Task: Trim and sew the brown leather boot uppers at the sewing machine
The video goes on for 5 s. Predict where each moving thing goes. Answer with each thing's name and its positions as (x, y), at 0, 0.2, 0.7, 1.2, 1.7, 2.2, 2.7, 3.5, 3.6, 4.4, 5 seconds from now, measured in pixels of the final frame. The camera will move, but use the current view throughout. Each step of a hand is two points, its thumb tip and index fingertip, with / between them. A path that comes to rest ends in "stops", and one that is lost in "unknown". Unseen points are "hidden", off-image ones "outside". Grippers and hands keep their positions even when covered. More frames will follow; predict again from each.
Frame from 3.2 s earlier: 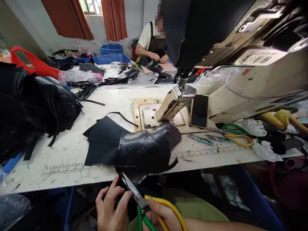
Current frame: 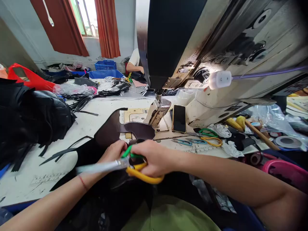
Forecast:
scissors with green and yellow handles: (127, 163) (148, 159) (160, 171) (161, 176) (158, 175) (152, 171) (149, 173) (145, 172) (144, 171) (138, 177) (135, 177)
brown and black leather boot upper: (116, 140) (118, 147) (119, 145) (120, 146) (121, 146) (120, 145) (118, 145) stops
left hand: (127, 153)/(127, 152) (133, 183)/(131, 173) (132, 178)/(135, 178) (132, 183)/(132, 182) (133, 178)/(134, 178) (132, 171)/(131, 174) (129, 164)/(129, 167) (126, 159)/(127, 162) (126, 159)/(127, 162) (125, 150)/(124, 152) (124, 147)/(123, 149)
right hand: (134, 171)/(136, 160) (148, 169)/(151, 164) (166, 173)/(167, 170) (170, 176)/(169, 173) (169, 177)/(167, 173) (163, 171)/(158, 167) (159, 175)/(155, 169) (154, 171)/(152, 168) (152, 168)/(151, 167) (148, 171)/(146, 171) (146, 171)/(145, 171)

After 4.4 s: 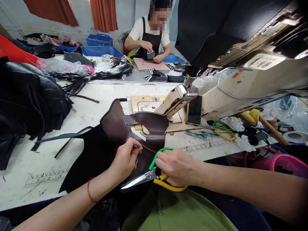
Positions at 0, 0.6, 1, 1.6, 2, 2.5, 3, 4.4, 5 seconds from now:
scissors with green and yellow handles: (154, 175) (152, 176) (152, 183) (161, 158) (167, 171) (167, 175) (131, 113) (193, 156) (177, 198)
brown and black leather boot upper: (129, 138) (128, 137) (128, 136) (128, 143) (130, 143) (132, 144) (106, 146) (134, 142) (135, 141)
left hand: (139, 147)/(139, 149) (138, 143)/(137, 145) (137, 142)/(135, 144) (141, 214)/(138, 197) (145, 183)/(145, 185) (146, 187)/(143, 190) (123, 173)/(112, 157) (152, 170)/(150, 167) (154, 162)/(156, 159)
right hand: (165, 169)/(163, 168) (165, 170)/(163, 170) (163, 173)/(164, 175) (170, 157)/(171, 158) (181, 169)/(176, 167) (183, 171)/(180, 172) (136, 122)/(135, 109) (191, 170)/(192, 167) (182, 183)/outside

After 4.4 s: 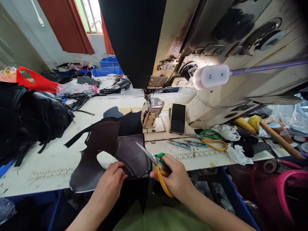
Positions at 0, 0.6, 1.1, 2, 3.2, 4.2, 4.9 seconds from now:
scissors with green and yellow handles: (158, 163) (148, 207) (148, 205) (145, 199) (141, 180) (136, 180) (126, 180)
brown and black leather boot upper: (115, 149) (115, 148) (115, 148) (114, 148) (117, 152) (105, 155) (99, 159)
left hand: (123, 175)/(125, 172) (127, 168)/(130, 165) (127, 166)/(129, 166) (129, 174)/(129, 179) (125, 184)/(123, 193) (113, 179)/(115, 180) (107, 184)/(110, 186)
right hand: (149, 175)/(157, 174) (156, 192)/outside (153, 195)/outside (148, 193)/outside (142, 174)/(149, 204) (132, 186)/(150, 203) (122, 181)/(141, 205)

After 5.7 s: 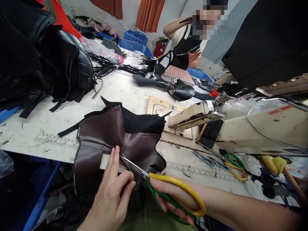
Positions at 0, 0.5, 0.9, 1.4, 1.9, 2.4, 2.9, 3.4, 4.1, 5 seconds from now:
scissors with green and yellow handles: (149, 177) (147, 174) (144, 177) (138, 175) (137, 181) (136, 182) (135, 184) (134, 182) (133, 179) (127, 171)
left hand: (128, 181)/(130, 182) (125, 182)/(125, 188) (111, 157)/(112, 153) (107, 159)/(111, 156) (106, 160)/(110, 158) (106, 160)/(109, 159) (106, 160)/(109, 160) (105, 161)/(108, 161) (103, 161)/(105, 162) (99, 163)/(103, 166)
right hand: (149, 177)/(165, 210) (145, 174)/(161, 206) (144, 185)/(166, 214) (132, 177)/(146, 209) (135, 182)/(150, 218) (134, 182)/(147, 219) (133, 189)/(148, 223) (132, 181)/(146, 220) (133, 178)/(144, 216) (128, 167)/(138, 203)

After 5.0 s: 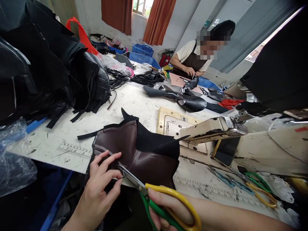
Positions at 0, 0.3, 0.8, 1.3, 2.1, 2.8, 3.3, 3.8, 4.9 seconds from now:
scissors with green and yellow handles: (145, 189) (143, 188) (137, 181) (132, 175) (120, 165) (126, 147) (157, 162) (177, 185) (191, 192)
brown and black leather boot upper: (131, 158) (132, 159) (132, 160) (129, 157) (126, 148) (124, 157) (137, 159) (165, 172) (188, 182)
left hand: (116, 177)/(120, 180) (117, 177)/(120, 180) (116, 177)/(118, 182) (115, 180)/(118, 183) (109, 191)/(114, 201) (89, 187)/(81, 180) (122, 169)/(112, 151) (159, 191)/(132, 162) (183, 211)/(140, 172)
right hand: (146, 185)/(158, 227) (144, 186)/(157, 227) (138, 177)/(148, 218) (135, 168)/(142, 207) (121, 155)/(128, 189) (128, 139)/(133, 169) (159, 174)/(164, 168) (188, 184)/(187, 186) (205, 195)/(202, 195)

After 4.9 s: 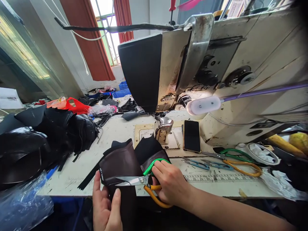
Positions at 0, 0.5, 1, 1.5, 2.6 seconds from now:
scissors with green and yellow handles: (146, 180) (146, 180) (145, 179) (165, 188) (161, 183)
brown and black leather boot upper: (132, 171) (133, 170) (134, 169) (138, 173) (136, 172)
left hand: (114, 183)/(97, 171) (117, 182)/(98, 172) (119, 185)/(95, 175) (131, 186)/(122, 174) (131, 183)/(120, 172)
right hand: (157, 179)/(155, 179) (157, 179)/(155, 179) (154, 176)/(156, 181) (174, 186)/(175, 190) (168, 178)/(171, 182)

